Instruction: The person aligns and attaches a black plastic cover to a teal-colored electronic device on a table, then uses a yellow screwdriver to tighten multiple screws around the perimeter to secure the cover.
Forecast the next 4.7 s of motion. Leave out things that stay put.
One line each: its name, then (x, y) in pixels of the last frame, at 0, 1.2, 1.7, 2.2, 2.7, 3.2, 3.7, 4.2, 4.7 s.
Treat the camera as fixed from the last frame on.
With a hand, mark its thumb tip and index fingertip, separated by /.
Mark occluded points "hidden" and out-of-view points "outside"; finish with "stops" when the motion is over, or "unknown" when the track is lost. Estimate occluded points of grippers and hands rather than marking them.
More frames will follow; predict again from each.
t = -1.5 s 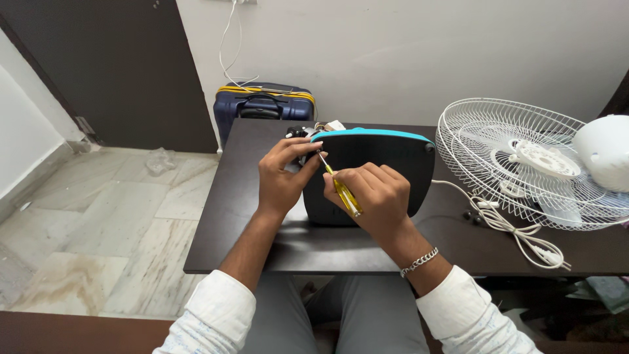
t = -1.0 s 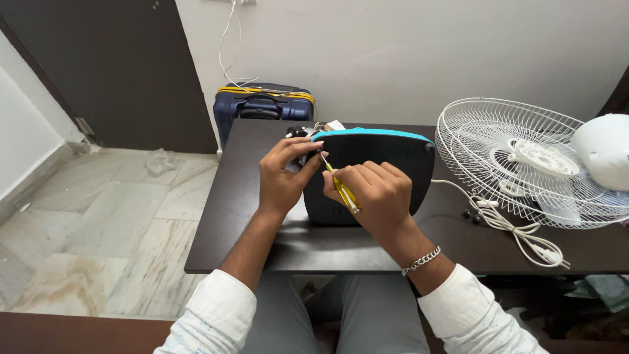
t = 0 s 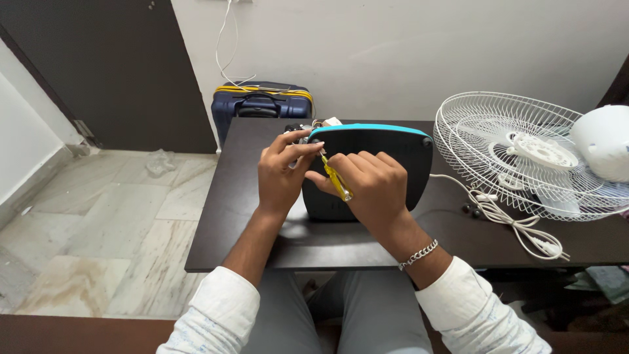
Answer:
yellow screwdriver: (335, 179) (322, 168) (323, 169) (323, 166) (321, 167) (325, 173) (323, 170) (321, 172) (326, 170)
right hand: (307, 174)/(339, 171) (319, 195)/(310, 189) (313, 204)/(307, 190) (309, 194)/(300, 187) (313, 200)/(308, 188) (315, 198)/(309, 190) (313, 200)/(307, 192) (312, 196)/(302, 190) (315, 194)/(307, 185)

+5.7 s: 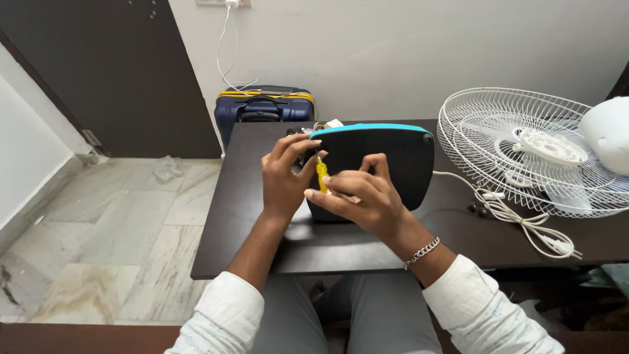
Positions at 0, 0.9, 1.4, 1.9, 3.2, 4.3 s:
yellow screwdriver: (322, 174) (322, 166) (325, 172) (322, 171) (320, 168) (318, 162)
right hand: (318, 197)/(308, 195) (325, 188)/(314, 186) (319, 188)/(310, 189) (313, 196)/(322, 179) (314, 193)/(323, 180) (320, 194)/(307, 186)

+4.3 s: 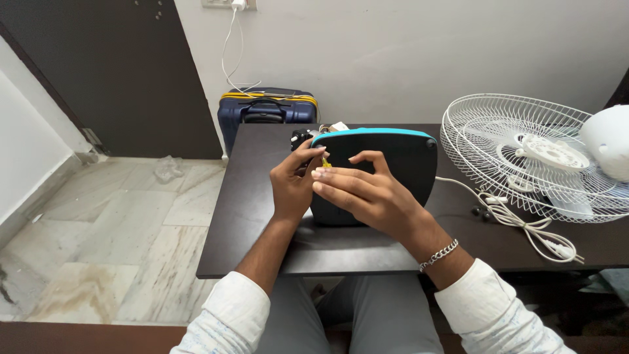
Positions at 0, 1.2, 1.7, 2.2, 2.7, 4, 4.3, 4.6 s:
yellow screwdriver: (326, 166) (328, 168) (331, 173) (326, 174) (331, 175) (332, 173) (338, 175) (331, 174)

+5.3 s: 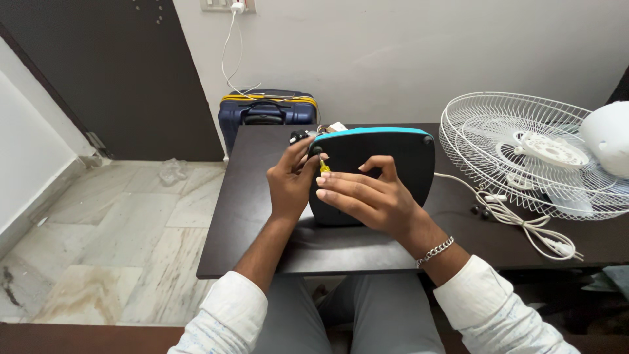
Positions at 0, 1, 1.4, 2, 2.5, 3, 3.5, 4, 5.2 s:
yellow screwdriver: (325, 172) (325, 174) (328, 173) (488, 200) (482, 203) (484, 204) (431, 211) (411, 215) (431, 220)
small black rubber foot: (485, 214) (485, 214) (485, 214) (476, 206) (472, 203) (470, 204) (428, 200) (422, 191) (417, 222)
left hand: (318, 157)/(316, 140) (319, 156)/(320, 146) (320, 158)/(319, 147) (341, 150)/(334, 140) (437, 188)/(439, 183) (407, 179)/(407, 171) (405, 225)/(452, 263) (372, 223)/(416, 259) (407, 173)/(410, 121)
right hand: (328, 202)/(320, 193) (326, 202)/(321, 198) (323, 200)/(329, 187) (469, 199)/(469, 196) (481, 208)/(472, 196) (470, 212)/(471, 199) (438, 202)/(424, 197) (432, 191)/(417, 190) (417, 225)/(418, 213)

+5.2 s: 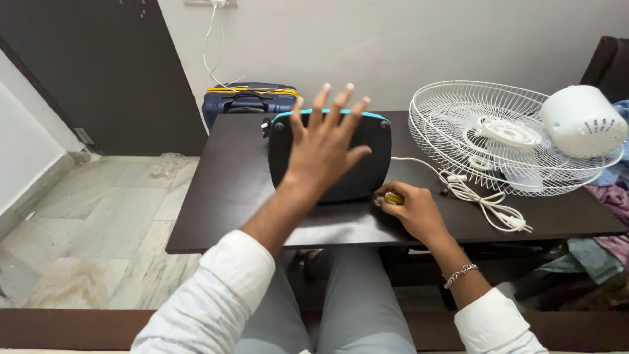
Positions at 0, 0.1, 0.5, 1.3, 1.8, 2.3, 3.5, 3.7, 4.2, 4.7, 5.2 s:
black and teal fan base: (330, 157) (330, 157) (330, 157) (331, 153) (329, 154) (333, 156) (340, 138) (334, 135) (316, 123) (319, 126) (313, 120)
yellow screwdriver: (393, 198) (393, 198) (372, 198) (308, 197) (306, 199) (312, 198) (410, 182) (418, 179) (492, 214) (478, 206) (468, 180)
white power cord with plug: (482, 201) (482, 201) (482, 201) (482, 201) (482, 201) (482, 201) (482, 201) (482, 201) (457, 199) (451, 189) (428, 168)
small black rubber foot: (379, 200) (376, 199) (355, 197) (286, 196) (284, 198) (289, 199) (389, 183) (394, 179) (474, 214) (467, 208) (437, 171)
left hand: (365, 152)/(363, 101) (356, 135)/(339, 83) (283, 182)/(258, 153) (286, 190)/(285, 172) (285, 192)/(285, 173) (289, 193)/(287, 173) (312, 136)/(297, 116) (303, 138)/(292, 118) (272, 137)/(269, 129) (279, 144)/(275, 134) (272, 138)/(269, 132)
right hand: (380, 203)/(382, 192) (381, 203)/(381, 193) (356, 202)/(358, 193) (296, 200)/(298, 192) (294, 201)/(298, 193) (299, 202)/(303, 194) (393, 185)/(391, 187) (400, 181)/(397, 183) (472, 221)/(474, 213) (465, 210)/(474, 198) (441, 176)/(445, 168)

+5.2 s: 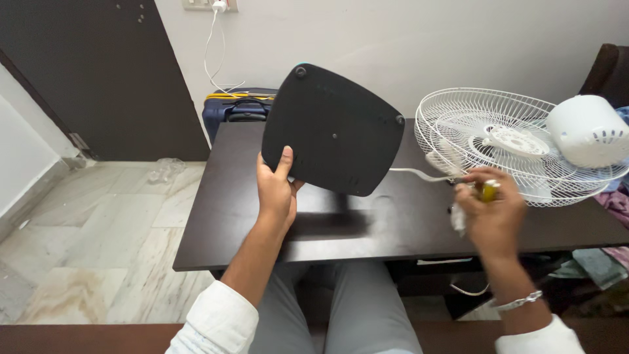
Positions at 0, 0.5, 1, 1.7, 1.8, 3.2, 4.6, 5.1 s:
black and teal fan base: (333, 132) (337, 161) (333, 169) (333, 169) (335, 170) (354, 164) stops
yellow screwdriver: (488, 192) (455, 187) (419, 186) (422, 188) (415, 197) (328, 212) (315, 205) (316, 203)
white power cord with plug: (452, 182) (423, 181) (406, 187) (430, 206) stops
small black rubber foot: (456, 182) (430, 182) (408, 188) (396, 187) (390, 198) (309, 212) (299, 207) (298, 206)
left hand: (287, 149)/(283, 142) (294, 180)/(283, 162) (295, 200)/(279, 179) (279, 212)/(282, 176) (285, 206)/(283, 176) (295, 202)/(294, 179) (297, 209)/(296, 178) (295, 212)/(300, 195)
right hand: (460, 187)/(464, 179) (431, 187)/(436, 181) (407, 191)/(415, 180) (398, 191)/(396, 181) (394, 200)/(394, 195) (312, 217)/(313, 206) (300, 206)/(310, 199) (298, 202)/(309, 205)

